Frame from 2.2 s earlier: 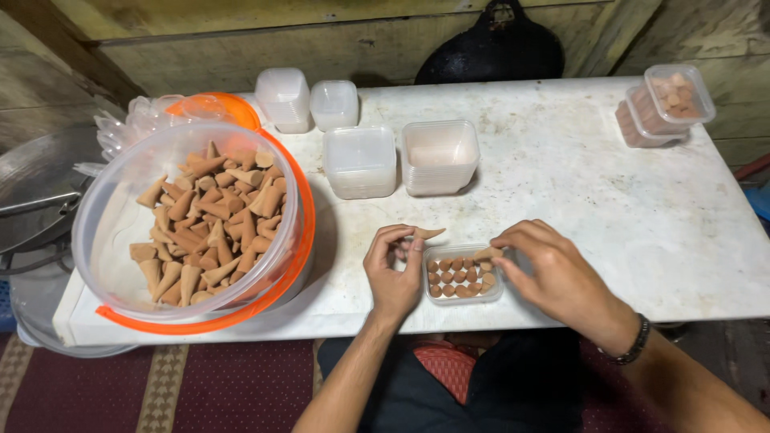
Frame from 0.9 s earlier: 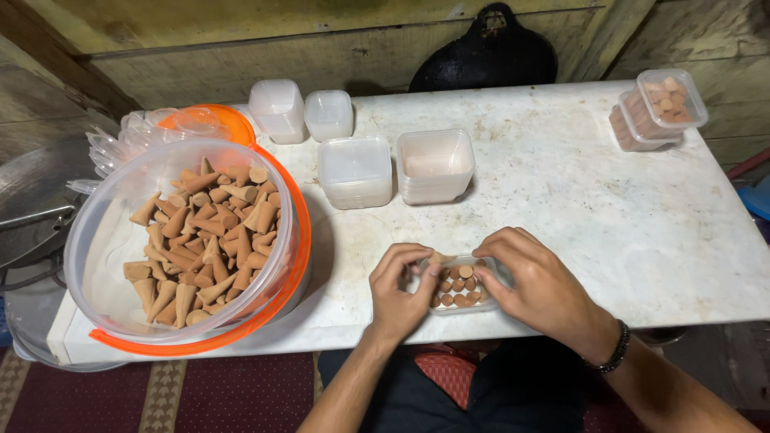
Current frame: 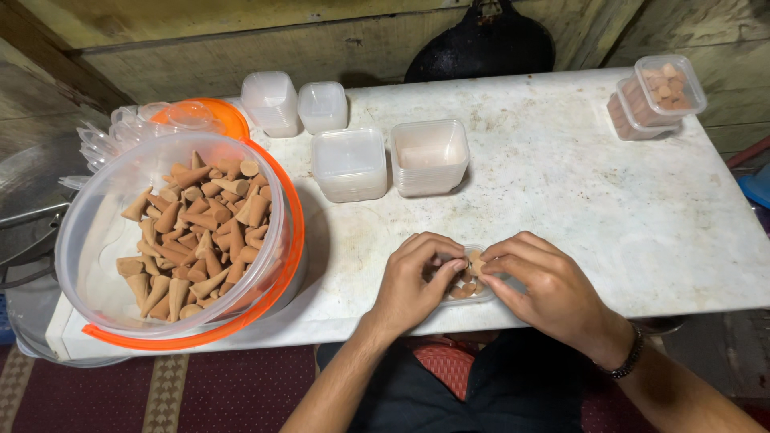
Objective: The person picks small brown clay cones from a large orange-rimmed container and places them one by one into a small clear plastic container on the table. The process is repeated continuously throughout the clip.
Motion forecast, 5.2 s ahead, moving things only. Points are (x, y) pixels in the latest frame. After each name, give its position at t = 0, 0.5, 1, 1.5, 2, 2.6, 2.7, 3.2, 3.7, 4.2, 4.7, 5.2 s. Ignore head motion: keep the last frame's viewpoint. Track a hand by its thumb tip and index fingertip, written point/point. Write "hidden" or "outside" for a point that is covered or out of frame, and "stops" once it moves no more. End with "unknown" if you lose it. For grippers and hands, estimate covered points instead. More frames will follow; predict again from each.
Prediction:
left hand: (464, 261)/(463, 257) (452, 278)/(460, 271) (452, 278)/(464, 274) (445, 273)/(456, 271) (456, 275)/(463, 277) (452, 276)/(463, 274) (452, 276)/(462, 275) (424, 282)/(448, 261) (182, 270)/(195, 242) (122, 243)/(135, 241) (129, 245)/(137, 248) (140, 247)/(145, 247)
right hand: (485, 275)/(482, 273) (472, 286)/(475, 287) (476, 287)/(481, 285) (477, 286)/(479, 282) (477, 286)/(479, 282) (477, 285)/(479, 280) (478, 285)/(479, 279) (461, 263)/(456, 256) (235, 204)/(217, 205) (191, 234)/(179, 228) (231, 243)/(214, 247) (235, 252)/(221, 243)

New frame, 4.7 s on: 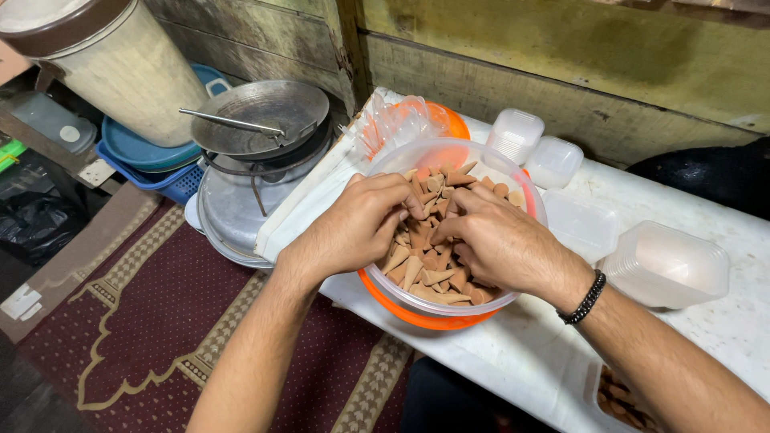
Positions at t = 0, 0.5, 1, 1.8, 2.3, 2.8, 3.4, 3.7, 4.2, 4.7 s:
small brown clay cone: hidden hidden hidden hidden (691, 361) outside (659, 429) (662, 429) stops
left hand: (408, 214)/(413, 220) (413, 220)/(416, 222) (413, 222)/(415, 223) (410, 221)/(415, 218) (646, 407)/(643, 399) outside/(682, 419) outside/(679, 421) outside/(677, 418) outside/(672, 416) outside/(672, 404)
right hand: (460, 250)/(443, 244) (455, 257)/(449, 244) (455, 251)/(446, 247) (460, 234)/(450, 219) (695, 385)/(713, 363) outside outside outside outside outside/(692, 424)

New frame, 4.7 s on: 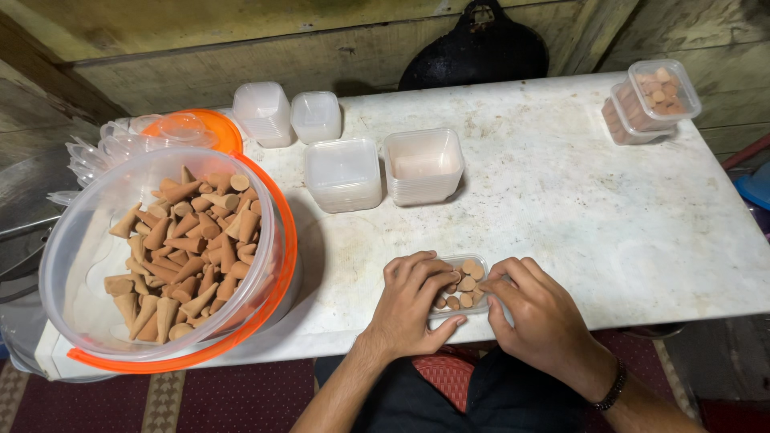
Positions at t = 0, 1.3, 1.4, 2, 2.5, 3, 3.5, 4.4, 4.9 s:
left hand: (467, 318)/(457, 278) (469, 319)/(462, 279) (469, 319)/(461, 277) (436, 284)/(439, 267) (416, 290)/(422, 275) (263, 342)/(274, 309) (83, 232)/(89, 215) (143, 256)/(162, 210) (151, 256)/(167, 243)
right hand: (492, 296)/(481, 282) (494, 302)/(475, 287) (496, 301)/(476, 287) (510, 292)/(494, 277) (505, 278)/(488, 265) (383, 254)/(365, 257) (159, 200)/(131, 203) (195, 209)/(160, 214) (195, 208)/(161, 214)

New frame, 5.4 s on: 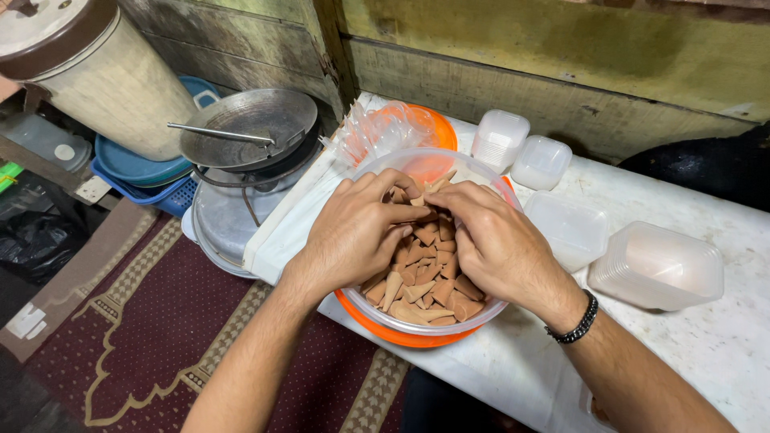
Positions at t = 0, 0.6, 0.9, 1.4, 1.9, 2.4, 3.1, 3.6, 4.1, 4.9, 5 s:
small brown clay cone: hidden (435, 192) (437, 192) (440, 200) (531, 241) (639, 290) (703, 412) (638, 397) (633, 395) stops
small brown clay cone: hidden hidden (425, 294) (424, 298) (429, 257) (535, 299) (601, 339) (610, 353) stops
left hand: (406, 233)/(424, 219) (425, 270)/(413, 260) (415, 300)/(420, 278) (414, 296)/(421, 285) (420, 264)/(422, 253) (521, 303)/(530, 297) (600, 339)/(593, 309) (608, 351)/(605, 320) (611, 354)/(608, 320) stops
right hand: (468, 226)/(428, 201) (469, 221)/(439, 178) (472, 221)/(440, 177) (463, 218)/(440, 185) (453, 221)/(436, 204) (633, 304)/(645, 280) (720, 427)/(713, 405) (647, 412)/(642, 405) (635, 410)/(629, 404) (637, 407)/(639, 406) (637, 405)/(637, 403)

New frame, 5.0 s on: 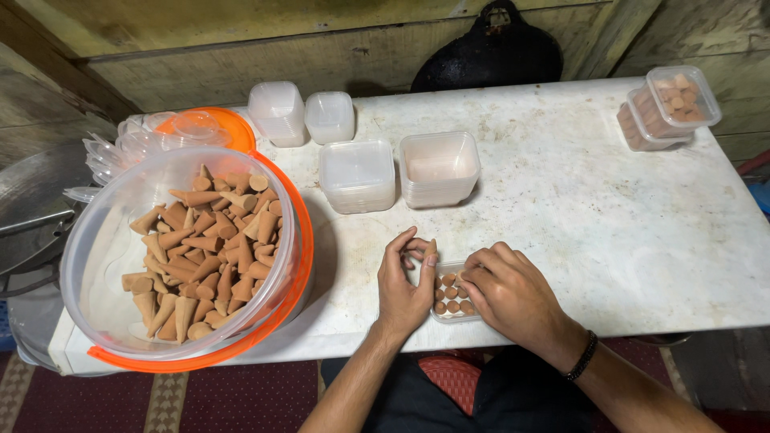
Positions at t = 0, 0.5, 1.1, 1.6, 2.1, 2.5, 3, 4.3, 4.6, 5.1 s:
small brown clay cone: (431, 256) (433, 258) (440, 261) (485, 266) (476, 285) (467, 292) (466, 292) hidden hidden hidden
left hand: (432, 257)/(416, 231) (434, 259)/(418, 232) (441, 265)/(425, 234) (442, 268)/(445, 251) (445, 268)/(446, 253) stops
right hand: (467, 285)/(469, 283) (465, 285)/(469, 283) (449, 268)/(440, 255) (488, 279)/(484, 266) (496, 284)/(476, 282) (480, 301)/(470, 293) (476, 306)/(460, 299) (482, 295)/(469, 290) (495, 294)/(471, 292) (497, 300)/(470, 301)

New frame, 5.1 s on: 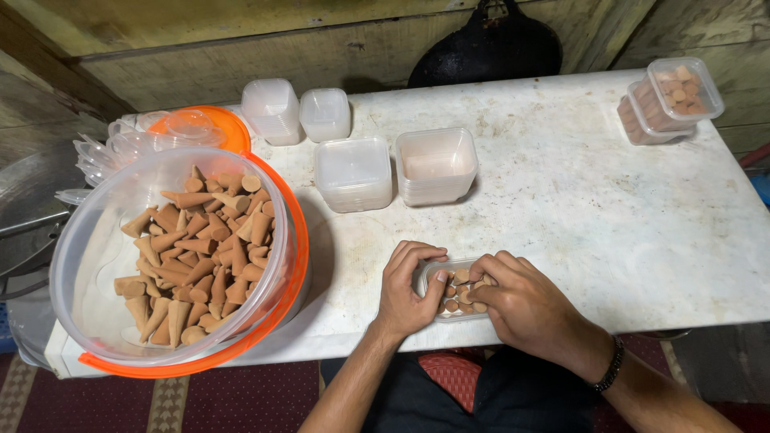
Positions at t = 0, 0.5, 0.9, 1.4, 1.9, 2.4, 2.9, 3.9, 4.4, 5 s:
left hand: (441, 269)/(445, 257) (444, 271)/(450, 257) (445, 271)/(450, 257) (445, 272)/(451, 258) (446, 271)/(450, 258) (437, 268)/(443, 256) (397, 290)/(397, 271) (99, 261)/(107, 235) (235, 235)/(219, 225) (240, 236)/(231, 237)
right hand: (495, 298)/(468, 300) (496, 297)/(470, 297) (493, 297)/(469, 302) (491, 299)/(466, 290) (495, 299)/(470, 294) (511, 289)/(482, 276) (472, 262)/(442, 264) (207, 204)/(156, 217) (225, 164)/(194, 127) (224, 169)/(194, 129)

